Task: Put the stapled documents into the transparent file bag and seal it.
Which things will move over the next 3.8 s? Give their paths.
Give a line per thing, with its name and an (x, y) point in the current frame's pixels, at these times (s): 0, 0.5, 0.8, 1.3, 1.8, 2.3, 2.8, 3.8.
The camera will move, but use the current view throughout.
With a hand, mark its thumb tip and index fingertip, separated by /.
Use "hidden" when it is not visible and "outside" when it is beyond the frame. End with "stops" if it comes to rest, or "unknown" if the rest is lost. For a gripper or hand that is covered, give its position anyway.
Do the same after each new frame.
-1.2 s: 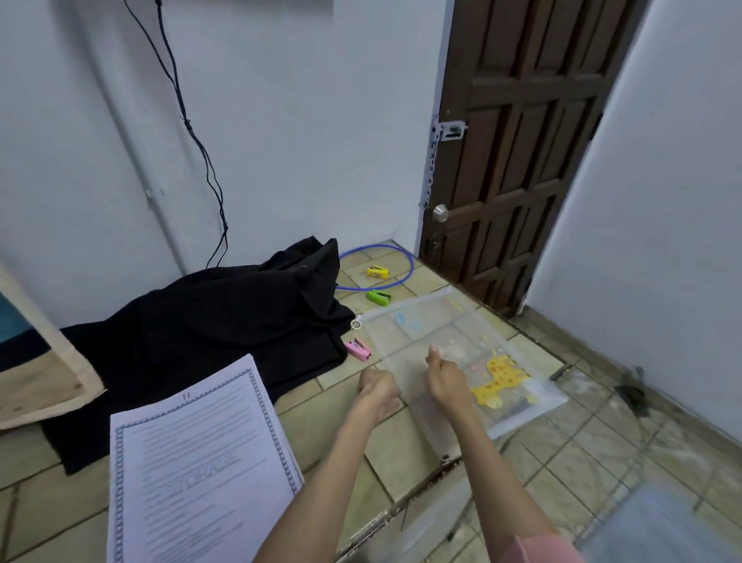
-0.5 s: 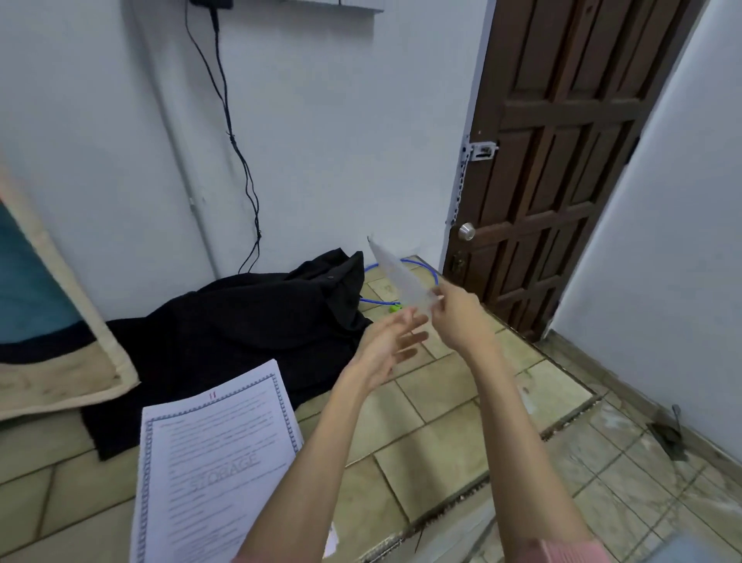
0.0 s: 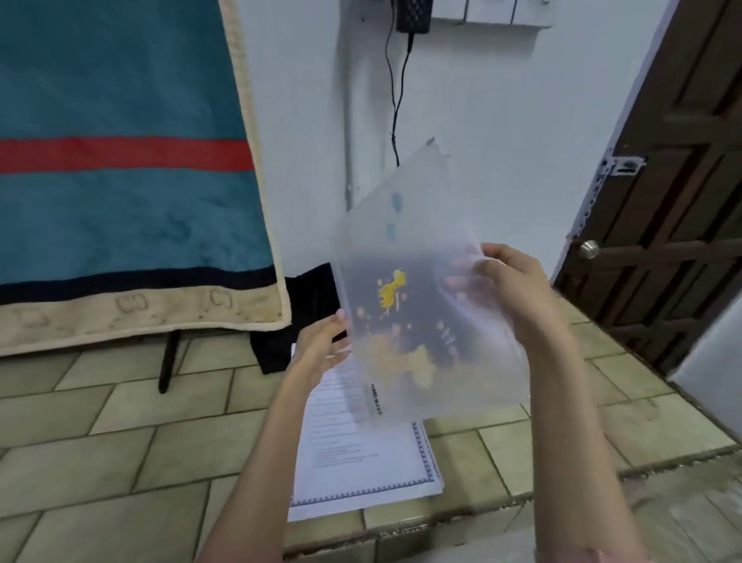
transparent file bag with giraffe print: (431, 304) (214, 343) (220, 421) (219, 436) (227, 434) (209, 424) (216, 428) (214, 434)
stapled white documents: (359, 435) (359, 435) (359, 435) (359, 435) (352, 417) (342, 422) (414, 437) (394, 454)
left hand: (345, 311)/(348, 314) (121, 363)/(122, 341) (148, 419)/(157, 398) (217, 431)/(197, 410) (321, 414)/(286, 387) (288, 412)/(290, 426) (279, 422)/(286, 413) (276, 423)/(282, 419)
right hand: (474, 269)/(460, 255) (323, 324)/(310, 321) (310, 407)/(303, 385) (312, 405)/(318, 391) (395, 391)/(398, 389) (374, 401)/(366, 391) (432, 395)/(421, 392) (411, 409)/(394, 402)

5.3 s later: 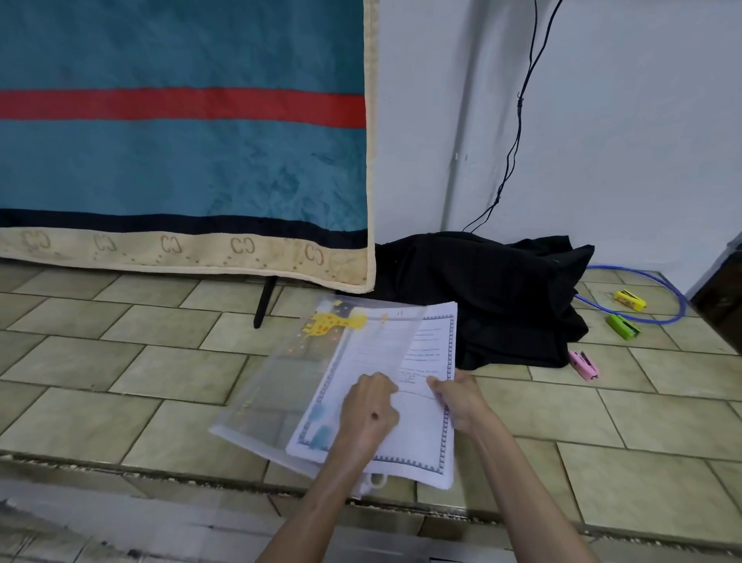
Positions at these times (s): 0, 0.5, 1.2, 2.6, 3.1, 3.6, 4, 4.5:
transparent file bag with giraffe print: (322, 385) (350, 390) (421, 269) (392, 330) (395, 326) (408, 327) (409, 329) (406, 372)
stapled white documents: (383, 389) (362, 387) (417, 275) (393, 333) (395, 330) (408, 331) (409, 333) (406, 371)
left hand: (379, 403)/(389, 379) (295, 358)/(282, 375) (327, 236)/(276, 221) (551, 264)/(537, 239) (492, 240)/(494, 232) (335, 231)/(335, 224) (284, 237)/(288, 233) (325, 340)/(310, 323)
right hand: (427, 380)/(422, 371) (443, 347)/(393, 367) (431, 252)/(439, 245) (542, 279)/(539, 274) (534, 273)/(528, 268) (545, 274)/(539, 267) (547, 273)/(544, 266) (497, 378)/(504, 349)

